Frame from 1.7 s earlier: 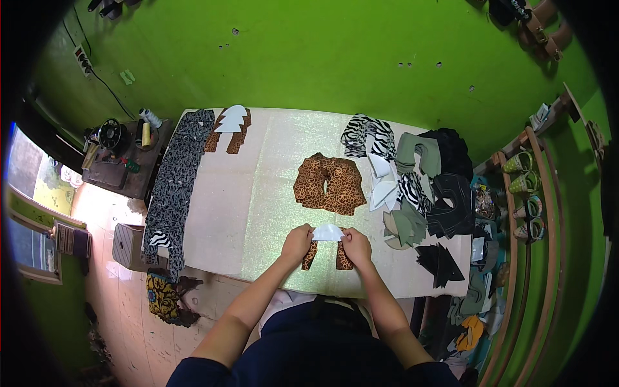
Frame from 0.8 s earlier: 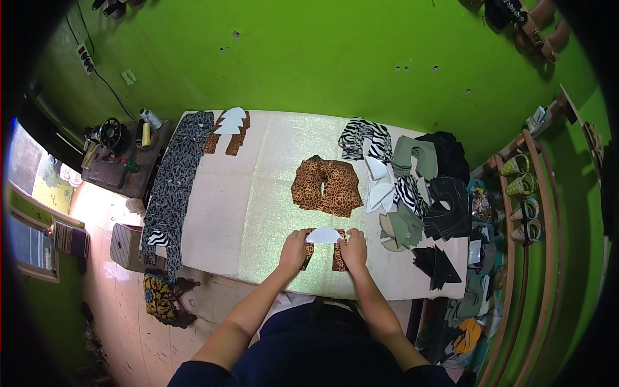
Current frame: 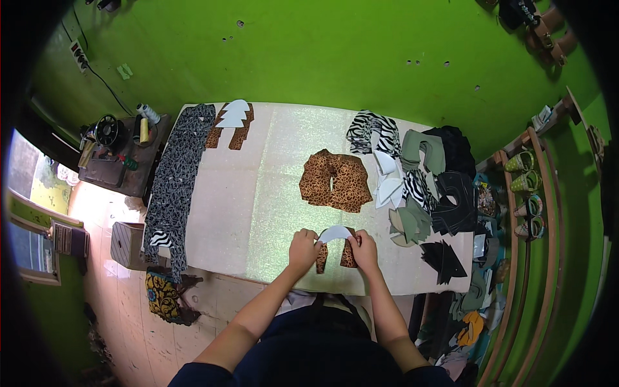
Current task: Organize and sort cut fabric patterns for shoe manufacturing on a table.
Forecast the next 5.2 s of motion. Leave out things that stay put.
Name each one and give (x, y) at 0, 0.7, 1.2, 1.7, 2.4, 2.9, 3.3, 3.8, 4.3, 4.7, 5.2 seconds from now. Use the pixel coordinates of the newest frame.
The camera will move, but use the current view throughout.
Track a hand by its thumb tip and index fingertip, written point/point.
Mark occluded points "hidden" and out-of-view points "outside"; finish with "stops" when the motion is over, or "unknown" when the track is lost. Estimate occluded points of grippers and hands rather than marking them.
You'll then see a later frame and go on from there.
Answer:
leopard-print U-shaped fabric piece: (347, 252) (266, 222) (232, 169) (236, 147) stops
white half-moon fabric piece: (335, 233) (248, 202) (221, 149) (227, 130) stops
leopard-print U-shaped fabric piece: hidden hidden hidden hidden hidden hidden hidden (341, 172) (338, 166) (343, 165) (353, 228)
left hand: (319, 240)/(316, 238) (236, 208)/(232, 202) (213, 156)/(210, 149) (220, 138)/(219, 130) (223, 146)/(225, 139) (227, 154)/(227, 138) (228, 153)/(227, 136) (257, 181)/(257, 167) (327, 172)/(328, 157) (322, 173)/(318, 162) (323, 216)/(318, 213)
right hand: (350, 236)/(356, 238) (269, 209)/(276, 203) (241, 160)/(237, 159) (247, 140)/(244, 136) (243, 144)/(239, 137) (239, 153)/(241, 139) (236, 153)/(240, 137) (265, 183)/(264, 170) (340, 176)/(346, 163) (347, 169)/(348, 165) (350, 213)/(348, 212)

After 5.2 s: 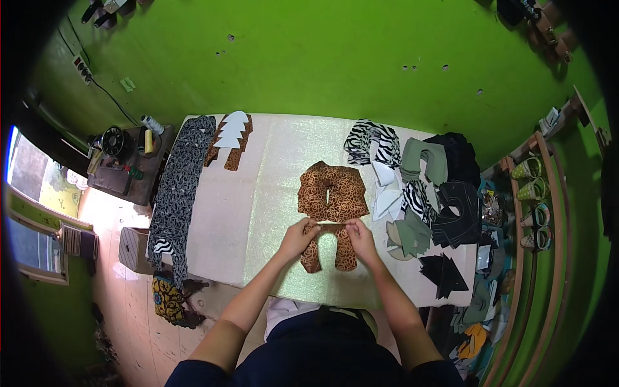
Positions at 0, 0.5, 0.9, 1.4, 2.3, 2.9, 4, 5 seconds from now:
leopard-print U-shaped fabric piece: (344, 244) (349, 252) (360, 248) (360, 248) (360, 248) (360, 248) (360, 248) (350, 256)
white half-moon fabric piece: hidden hidden (385, 203) (386, 202) (343, 225) (338, 236) stops
left hand: (319, 229)/(315, 225) (321, 240)/(319, 225) (335, 251)/(332, 232) (364, 236)/(360, 221) (336, 230)/(335, 230) (326, 240)/(318, 241) (335, 253)/(333, 241) (324, 240)/(318, 231)
right hand: (347, 226)/(346, 224) (352, 241)/(356, 227) (359, 237)/(363, 222) (392, 206)/(394, 197) (354, 232)/(355, 228) (349, 241)/(353, 237) (334, 256)/(335, 240) (353, 245)/(361, 240)

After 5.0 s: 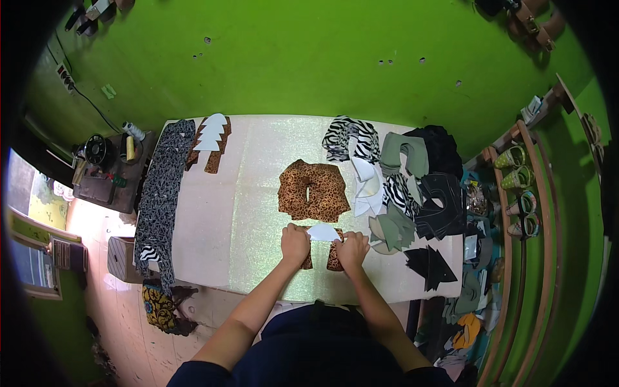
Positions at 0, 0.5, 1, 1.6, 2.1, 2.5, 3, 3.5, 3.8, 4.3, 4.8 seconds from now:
leopard-print U-shaped fabric piece: (334, 253) (333, 254) (242, 244) (200, 202) (206, 169) (208, 169) (211, 169) (206, 171) (211, 170) stops
white half-moon fabric piece: (323, 232) (325, 232) (253, 233) (203, 188) (209, 156) (209, 157) (209, 155) (205, 152) stops
left hand: (308, 239)/(301, 230) (312, 236)/(306, 221) (263, 239)/(266, 234) (195, 195)/(196, 191) (201, 160)/(200, 157) (202, 163)/(202, 157) (202, 160)/(202, 154) (203, 167)/(204, 154) (211, 178)/(207, 162) (227, 185)/(228, 169) (301, 198)/(293, 187)
right hand: (337, 242)/(345, 237) (342, 239)/(346, 234) (272, 232)/(272, 228) (224, 193)/(225, 192) (225, 163)/(228, 164) (227, 162)/(229, 162) (228, 162)/(235, 160) (215, 169)/(219, 158) (215, 179)/(222, 164) (229, 186)/(233, 170) (333, 201)/(344, 195)

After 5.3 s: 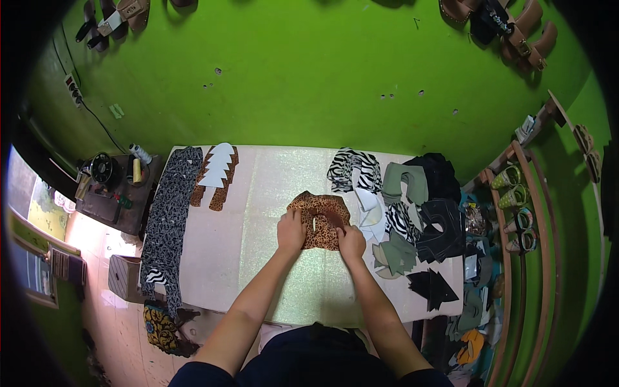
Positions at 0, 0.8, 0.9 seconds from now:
leopard-print U-shaped fabric piece: (332, 216) (331, 261) (330, 261)
left hand: (304, 224)/(298, 209) (307, 246)/(307, 242) (305, 249)/(305, 246)
right hand: (338, 230)/(344, 227) (327, 250)/(331, 248) (329, 254)/(332, 252)

